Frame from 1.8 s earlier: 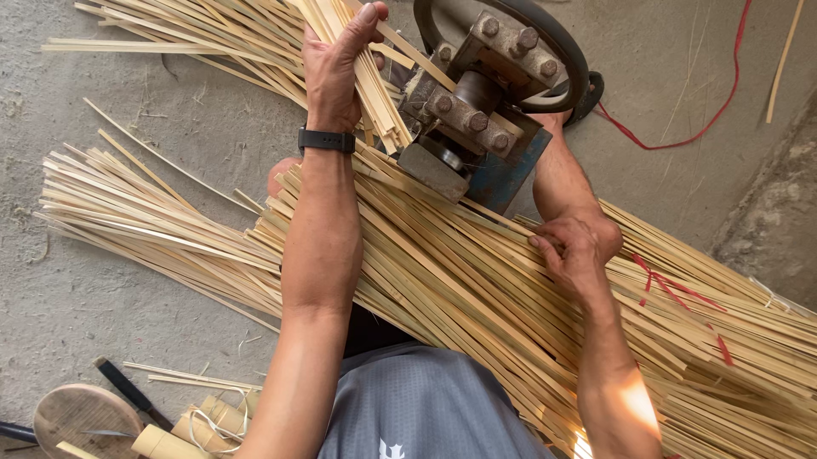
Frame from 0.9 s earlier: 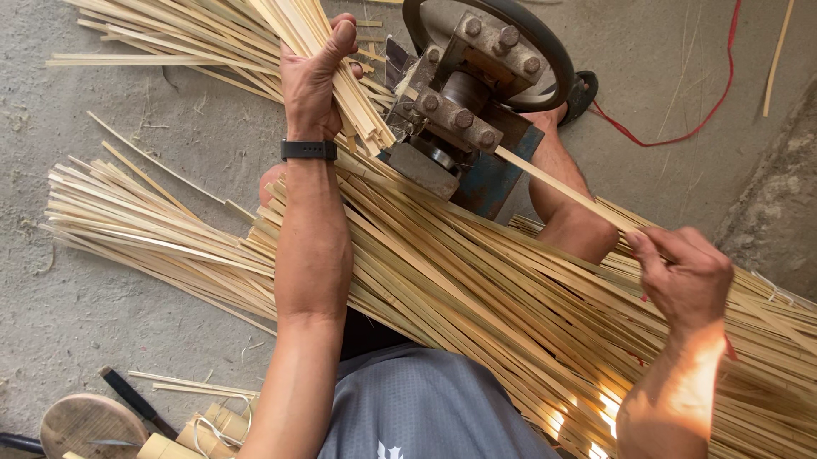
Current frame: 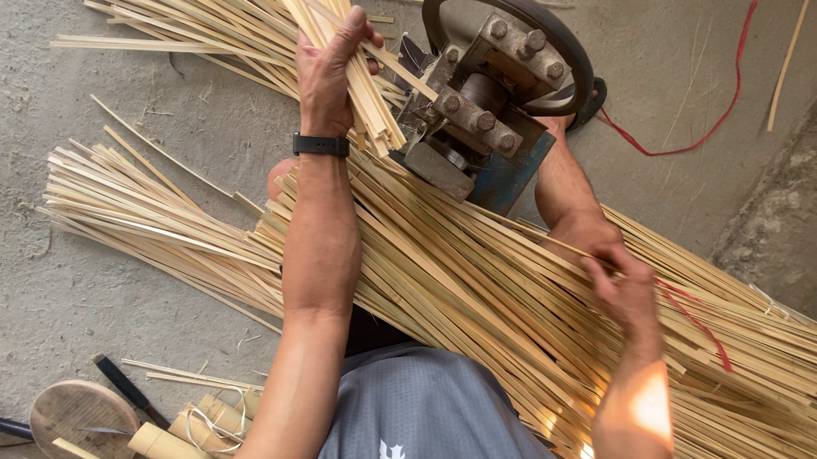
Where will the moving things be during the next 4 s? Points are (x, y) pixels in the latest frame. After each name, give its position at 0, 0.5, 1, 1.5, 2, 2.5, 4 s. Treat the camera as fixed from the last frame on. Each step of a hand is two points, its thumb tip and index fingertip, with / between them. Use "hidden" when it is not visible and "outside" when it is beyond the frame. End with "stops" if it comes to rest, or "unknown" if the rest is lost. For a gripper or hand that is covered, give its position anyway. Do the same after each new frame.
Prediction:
thick bundle of pale bamboo strips: (351, 66) (330, 56) (350, 64) (353, 67) (331, 58) (350, 65) (349, 67)
thin bamboo strip: (587, 255) (619, 227) (538, 173) (385, 54) hidden hidden hidden
thin bamboo strip: hidden hidden hidden (571, 253) (618, 230) (539, 171) hidden
left hand: (353, 19)/(344, 9) (327, 17)/(319, 8) (365, 27)/(338, 6) (365, 24)/(352, 12) (336, 21)/(316, 10) (363, 24)/(343, 3) (362, 26)/(338, 7)
right hand: (585, 263)/(588, 255) (674, 267)/(680, 266) (608, 232)/(623, 223) (581, 266)/(584, 262) (676, 267)/(680, 273) (619, 232)/(630, 227) (601, 230)/(617, 221)

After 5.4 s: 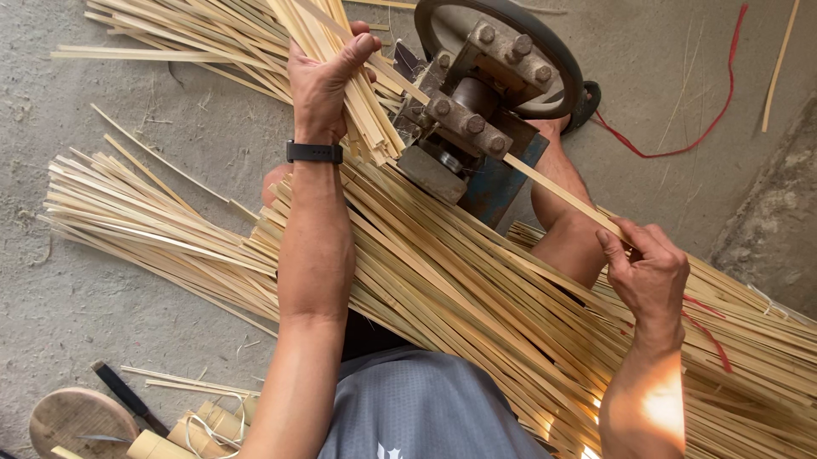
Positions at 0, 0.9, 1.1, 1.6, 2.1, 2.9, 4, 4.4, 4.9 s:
thick bundle of pale bamboo strips: (342, 74) (262, 91) (157, 135) (114, 262) (156, 269) (157, 235) stops
thin bamboo strip: (530, 173) (337, 76) hidden hidden hidden hidden hidden hidden hidden
thin bamboo strip: hidden hidden hidden hidden hidden (575, 213) (464, 110) (373, 40) hidden
thin bamboo strip: hidden hidden hidden hidden hidden hidden hidden (575, 251) (608, 227)
left hand: (366, 41)/(332, 14) (272, 29)/(279, 22) (138, 77)/(138, 65) (215, 273)/(185, 286) (246, 285)/(211, 297) (312, 22)/(318, 21) (373, 21)/(372, 5) (366, 18)/outside (347, 12)/outside
right hand: (601, 232)/(616, 220) (489, 245)/(498, 228) (492, 245)/(501, 228) (494, 241)/(503, 226) (493, 236)/(502, 220) (653, 257)/(648, 268) (514, 247)/(520, 240) (596, 268)/(602, 262) (647, 256)/(651, 258)

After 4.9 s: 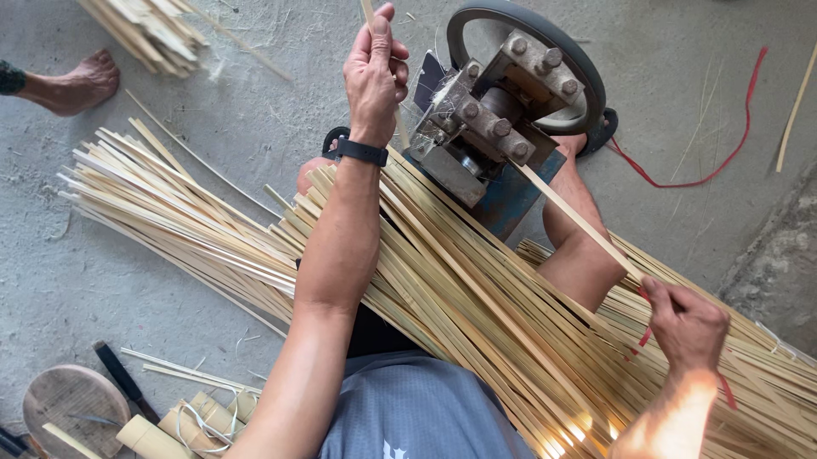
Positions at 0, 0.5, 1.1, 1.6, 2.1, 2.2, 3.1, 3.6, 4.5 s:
small bunch of pale bamboo strips: (380, 57) (381, 33) (373, 66) (376, 65) (386, 72) (384, 72) (379, 61) stops
thin bamboo strip: (613, 252) (528, 169) (386, 64) hidden hidden hidden hidden hidden hidden
thin bamboo strip: hidden hidden (598, 279) (573, 208) (432, 89) (394, 58) hidden hidden hidden
thin bamboo strip: hidden hidden hidden hidden (543, 277) (561, 285) (575, 206) (420, 84) hidden
thin bamboo strip: hidden hidden hidden hidden hidden hidden hidden (632, 287) (528, 164)
left hand: (378, 26)/(391, 11) (398, 30)/(410, 32) (359, 24)/(382, 16) (360, 25)/(384, 23) (387, 26)/(406, 30) (387, 24)/(405, 30) (399, 34)/(402, 29) (383, 22)/(397, 35) (392, 25)/(402, 28)
right hand: (649, 284)/(653, 287) (545, 262)/(545, 261) (655, 315)/(662, 310) (622, 257)/(639, 248) (540, 277)/(540, 274) (563, 285)/(561, 279) (603, 249)/(616, 241) (635, 291)/(636, 284) (512, 269)/(514, 264)

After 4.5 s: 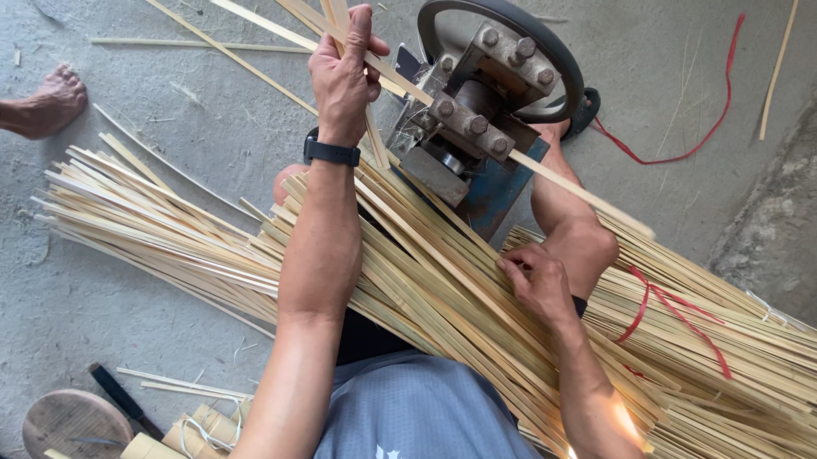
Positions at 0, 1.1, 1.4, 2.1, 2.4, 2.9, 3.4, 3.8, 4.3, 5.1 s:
small bunch of pale bamboo strips: (351, 61) (351, 71) (352, 78) (339, 70) (345, 69) (349, 70) (326, 65) (348, 72) (339, 73) (350, 73)
thin bamboo strip: hidden (535, 177) (431, 91) (364, 70) hidden hidden hidden hidden hidden hidden
thin bamboo strip: hidden hidden hidden (623, 239) (569, 200) (424, 92) (358, 69) hidden hidden hidden
thin bamboo strip: hidden hidden hidden hidden hidden (567, 269) (601, 222) (513, 159) (365, 58) hidden
thin bamboo strip: hidden hidden hidden hidden hidden hidden hidden hidden (591, 259) (514, 156)
left hand: (359, 19)/(371, 21) (365, 31)/(359, 19) (360, 22)/(361, 18) (310, 18)/(326, 12) (347, 23)/(353, 23) (360, 20)/(359, 12) (293, 20)/(309, 10) (354, 24)/(356, 18) (332, 16)/(340, 25) (360, 24)/(362, 17)
right hand: (503, 260)/(504, 254) (543, 247)/(553, 232) (507, 266)/(506, 265) (684, 284)/(689, 286) (619, 235)/(633, 233) (563, 274)/(564, 267) (613, 231)/(618, 229) (508, 256)/(514, 251) (642, 281)/(647, 275) (501, 271)/(507, 264)

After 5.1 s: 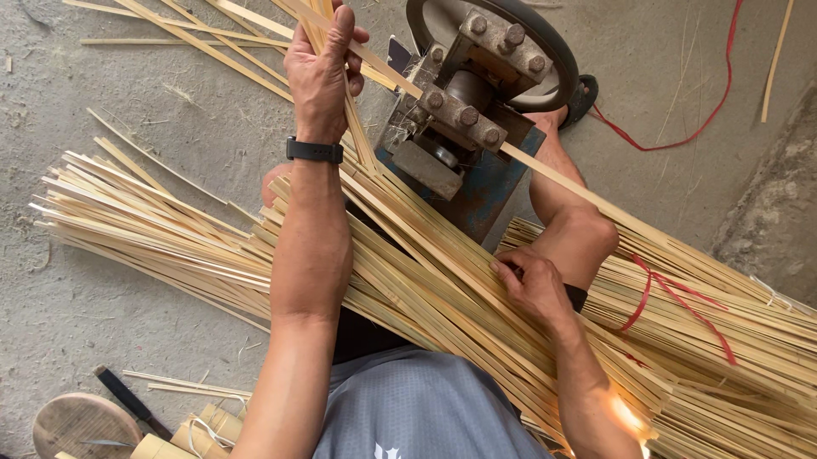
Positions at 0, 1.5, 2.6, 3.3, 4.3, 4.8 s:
small bunch of pale bamboo strips: (334, 70) (337, 75) (323, 72) (312, 69) (328, 74) (313, 64)
thin bamboo strip: hidden hidden (506, 152) (350, 61) hidden hidden
thin bamboo strip: hidden hidden hidden (623, 222) (358, 52) hidden
thin bamboo strip: hidden hidden hidden hidden (540, 252) (618, 232)
left hand: (341, 20)/(344, 12) (339, 23)/(339, 17) (318, 24)/(314, 7) (278, 18)/(300, 1) (322, 14)/(324, 8) (270, 14)/(281, 4)
right hand: (496, 265)/(502, 257) (520, 250)/(529, 237) (501, 259)/(501, 249) (677, 269)/(688, 264) (553, 268)/(561, 256) (682, 279)/(684, 282)

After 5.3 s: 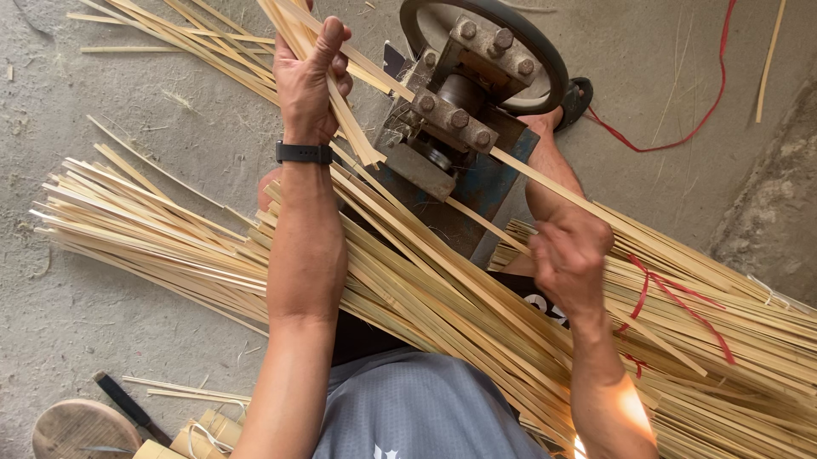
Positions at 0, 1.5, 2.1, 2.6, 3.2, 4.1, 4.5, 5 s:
small bunch of pale bamboo strips: (322, 74) (327, 74) (306, 63) (332, 74) (319, 74) (334, 79) (329, 78) (302, 69)
thin bamboo strip: hidden (516, 282) (620, 225) (506, 157) (350, 61) hidden hidden hidden
thin bamboo strip: hidden hidden hidden hidden (602, 253) (419, 93) (357, 54) hidden
thin bamboo strip: hidden hidden hidden hidden hidden (496, 280) (558, 260) (615, 259)
left hand: (325, 32)/(311, 1) (321, 23)/(318, 14) (276, 16)/(283, 22) (331, 26)/(320, 10) (297, 20)/(303, 17) (328, 26)/(323, 15) (325, 21)/(324, 19) (275, 15)/(292, 22)
right hand: (530, 233)/(534, 228) (507, 276)/(507, 273) (677, 264)/(684, 269) (512, 256)/(512, 251) (668, 276)/(668, 279) (486, 277)/(487, 272) (561, 266)/(563, 258) (649, 284)/(653, 278)

